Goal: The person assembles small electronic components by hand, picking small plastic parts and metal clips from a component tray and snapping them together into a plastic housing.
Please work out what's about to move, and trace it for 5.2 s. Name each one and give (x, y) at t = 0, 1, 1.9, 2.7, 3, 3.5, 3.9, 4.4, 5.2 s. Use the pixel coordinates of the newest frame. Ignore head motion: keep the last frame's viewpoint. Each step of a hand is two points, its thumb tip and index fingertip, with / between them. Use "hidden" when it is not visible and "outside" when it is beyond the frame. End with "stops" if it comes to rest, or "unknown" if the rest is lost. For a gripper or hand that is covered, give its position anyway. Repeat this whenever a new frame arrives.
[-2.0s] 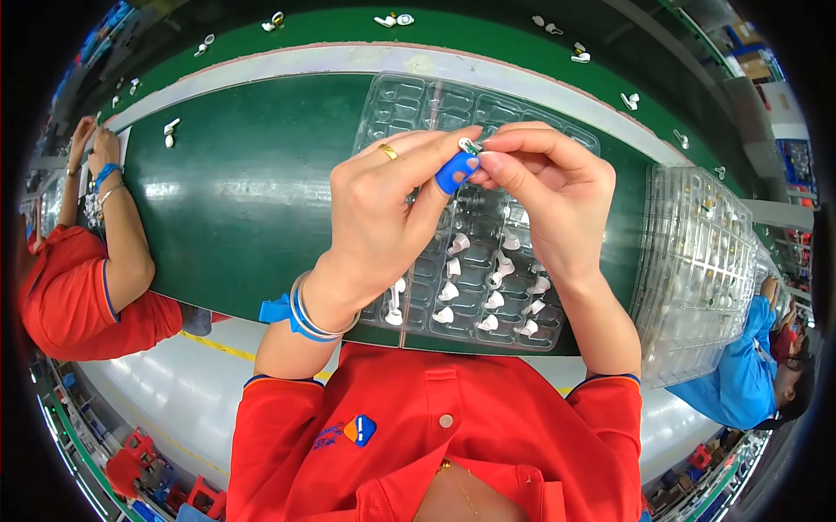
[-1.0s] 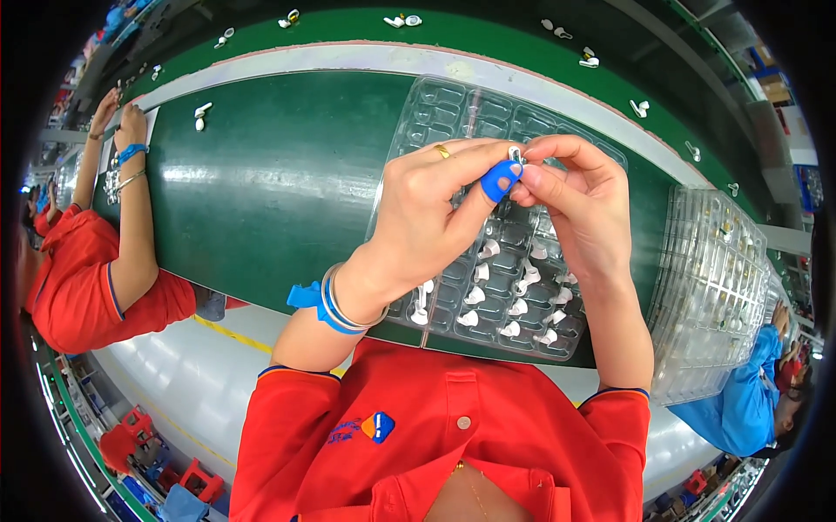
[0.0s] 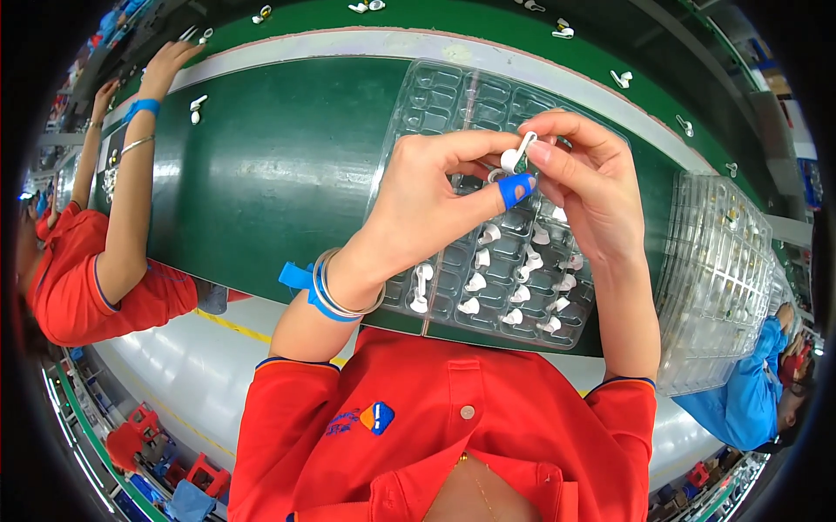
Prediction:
white earbud housing with circuit board: (516, 154) (466, 120) (513, 34) stops
white earbud housing: (489, 235) (489, 235) (489, 235) (523, 203) (512, 176) (486, 142) (482, 134) (487, 139) (493, 158)
earbud circuit module with yellow battery: hidden hidden hidden (721, 216) (719, 214) (670, 59) (544, 95) (515, 120) (520, 138)
left hand: (518, 184)/(527, 145) (487, 131)/(509, 117) (459, 232)/(479, 214) (523, 202)/(528, 189) (520, 163)/(524, 167) (485, 136)/(512, 135) (470, 115)/(506, 124) (475, 123)/(508, 126) (492, 140)/(513, 151)
right hand: (536, 151)/(527, 132) (543, 138)/(536, 115) (611, 136)/(612, 124) (732, 217)/(735, 212) (726, 209)/(730, 209) (686, 77)/(666, 39) (547, 119)/(523, 64) (539, 143)/(531, 119) (540, 160)/(540, 136)

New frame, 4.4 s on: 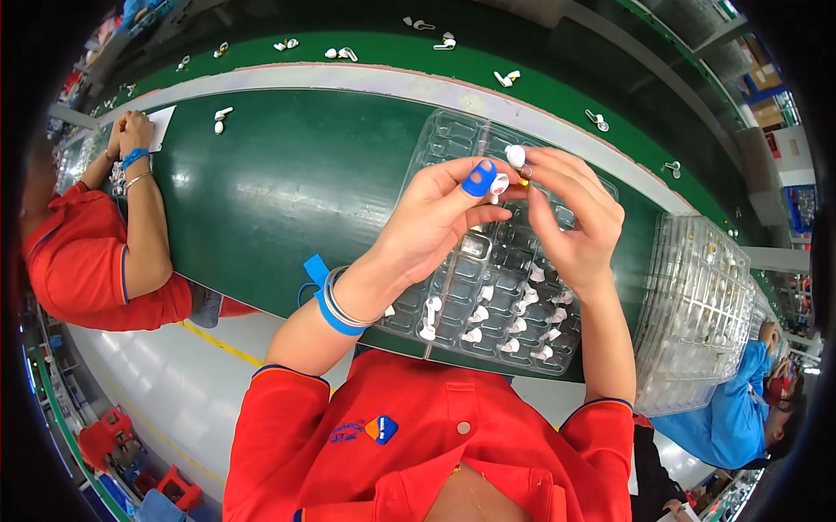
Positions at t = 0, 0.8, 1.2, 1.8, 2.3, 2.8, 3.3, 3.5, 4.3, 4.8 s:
white earbud housing: (498, 185) (503, 202) (492, 184) (511, 218) (519, 220) (529, 203) (516, 190) (512, 189) (520, 190) (530, 198)
earbud circuit module with yellow battery: (521, 170) (525, 186) (502, 207) (508, 205) (506, 238) (528, 215) hidden hidden hidden hidden
left hand: (489, 171)/(515, 174) (502, 187)/(517, 196) (479, 162)/(501, 176) (503, 203)/(517, 213) (508, 219)/(512, 221) (516, 222)/(522, 202) (500, 209)/(512, 187) (511, 212)/(517, 194) (508, 212)/(511, 190) (499, 218)/(517, 192)
right hand: (540, 190)/(535, 170) (539, 205)/(542, 185) (513, 228)/(527, 215) (507, 229)/(525, 192) (514, 233)/(516, 212) (541, 196)/(535, 192) (544, 183)/(536, 180) (552, 195)/(547, 189) (535, 198)/(537, 180) (533, 201)/(529, 182)

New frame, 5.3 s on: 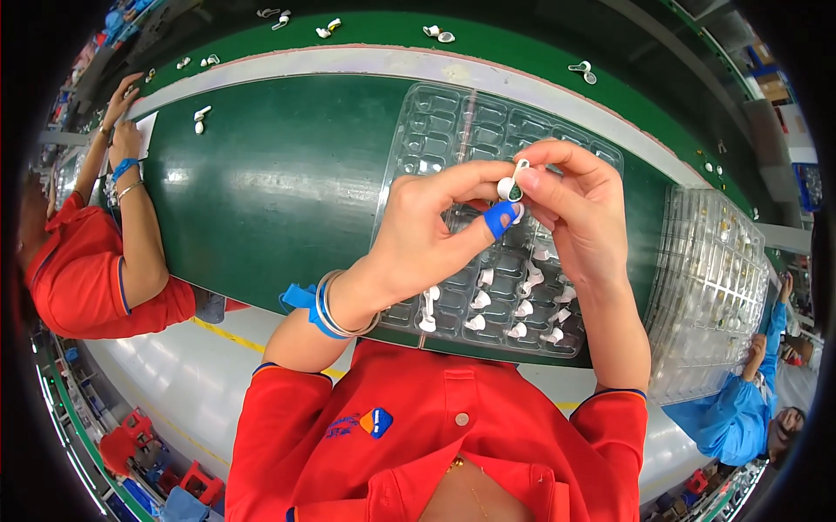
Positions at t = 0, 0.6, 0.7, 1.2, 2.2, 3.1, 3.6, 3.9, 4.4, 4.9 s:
white earbud housing: (512, 183) (504, 168) (496, 102) (452, 29) (347, 20) stops
earbud circuit module with yellow battery: (516, 196) (507, 184) (495, 129) hidden hidden hidden hidden hidden hidden hidden
white earbud housing: (381, 305) (381, 305) (381, 305) (381, 305) (381, 303) (475, 113) (488, 154) (493, 158) (500, 156) (507, 188)
earbud circuit module with yellow battery: hidden hidden hidden hidden (679, 133) (562, 148) (496, 190) (495, 182) (499, 181) (492, 203)
left hand: (505, 214)/(512, 169) (491, 180)/(511, 152) (480, 118)/(497, 103) (435, 33)/(452, 17) (366, 302)/(376, 285) (452, 110)/(483, 101) (478, 138)/(508, 146) (476, 133)/(514, 153) (479, 148)/(517, 147) (493, 181)/(514, 190)
right hand: (525, 178)/(522, 162) (530, 176)/(529, 153) (547, 167)/(544, 147) (614, 312)/(623, 300) (671, 107)/(672, 100) (576, 138)/(569, 129) (514, 190)/(520, 176) (508, 195)/(513, 182) (518, 188)/(518, 177) (508, 199)/(509, 164)

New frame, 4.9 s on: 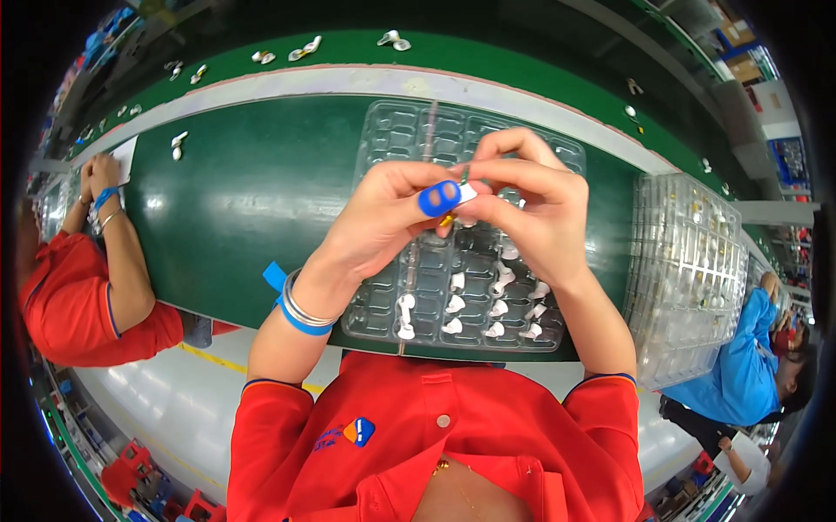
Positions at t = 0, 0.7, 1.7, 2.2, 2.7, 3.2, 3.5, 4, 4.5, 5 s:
white earbud housing: (465, 193) (475, 177) (458, 168) (461, 172) (463, 176) (450, 190) (439, 192) (438, 188) (369, 39) (347, 44)
earbud circuit module with yellow battery: (453, 209) (472, 189) (469, 184) (474, 183) (475, 195) (475, 208) (469, 208) (468, 204) hidden hidden
earbud circuit module with yellow battery: (635, 119) (635, 119) (635, 119) (635, 119) (635, 119) (635, 119) (635, 119) (635, 119) (535, 69) (540, 66)
left hand: (450, 187)/(474, 194) (459, 194)/(468, 184) (455, 188)/(461, 171) (445, 192)/(463, 171) (456, 202)/(471, 172) (471, 217)/(473, 184) (459, 219)/(466, 188) (458, 216)/(468, 187) (363, 54)/(371, 28) (399, 211)/(416, 196)
right hand: (469, 203)/(467, 169) (484, 173)/(472, 173) (486, 178)/(483, 156) (486, 180)/(479, 157) (483, 178)/(477, 161) (474, 183)/(467, 163) (468, 187)/(456, 164) (477, 179)/(465, 156) (544, 78)/(544, 69) (550, 74)/(548, 70)

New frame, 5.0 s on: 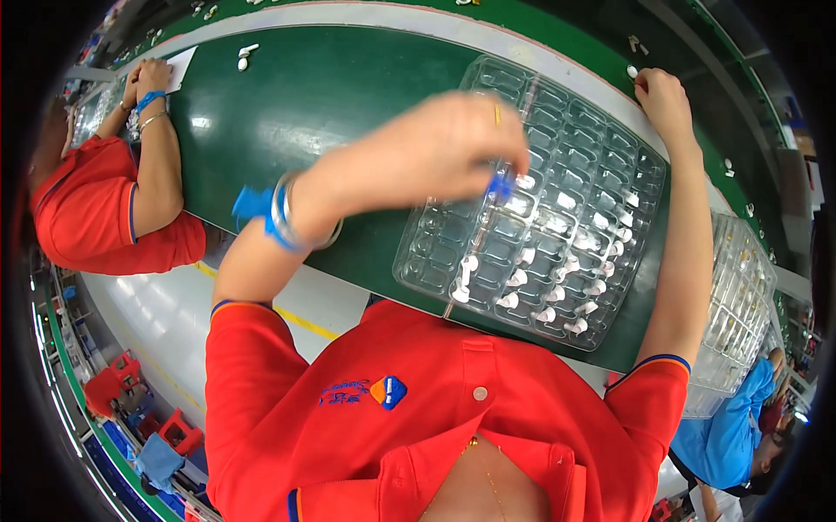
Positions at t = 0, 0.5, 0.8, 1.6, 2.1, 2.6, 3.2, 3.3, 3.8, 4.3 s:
white earbud housing: (468, 266) hidden hidden (533, 163) (588, 135) (586, 136) (594, 154) (594, 158) (575, 174) (592, 146)
earbud circuit module with yellow battery: (635, 74) (616, 85) (616, 127) (615, 177) (622, 163) (627, 179) (606, 171) (607, 172) (635, 196) (649, 181)
left hand: (489, 171)/(511, 161) (460, 282)/(460, 279) (456, 270)/(466, 264) (516, 156)/(527, 145) (558, 133)/(580, 132) (573, 147)/(574, 122) (575, 166)/(576, 149) (575, 170)/(576, 154) (561, 178)/(557, 159) (581, 159)/(588, 145)
right hand: (641, 85)/(640, 80) (646, 86)/(634, 76) (621, 120)/(612, 101) (608, 176)/(617, 157) (621, 175)/(637, 174) (621, 184)/(640, 184) (604, 179)/(620, 167) (596, 183)/(622, 162) (589, 201)/(596, 166) (608, 179)/(611, 165)

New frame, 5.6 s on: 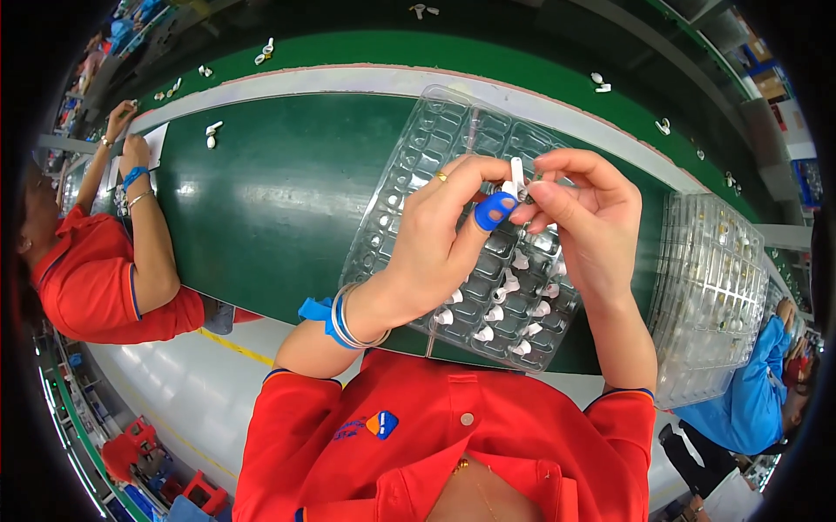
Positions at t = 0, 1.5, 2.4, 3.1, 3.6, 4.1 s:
white earbud housing: (515, 179) (523, 207) (437, 65) (369, 38) stops
earbud circuit module with yellow battery: (522, 194) (520, 216) hidden hidden hidden hidden
white earbud housing: (406, 303) (406, 303) (406, 303) (422, 310) (413, 252) (460, 160)
clear plastic component tray: (475, 226) (475, 226) (477, 229) (494, 228) stops
left hand: (501, 200)/(507, 178) (512, 234)/(518, 194) (439, 78)/(443, 63) (404, 306)/(419, 287) (420, 267)/(406, 254) (470, 165)/(471, 150)
right hand: (538, 189)/(536, 164) (529, 196)/(521, 178) (543, 165)/(542, 135) (529, 169)/(521, 128) (637, 97)/(637, 90) (643, 108)/(642, 103)

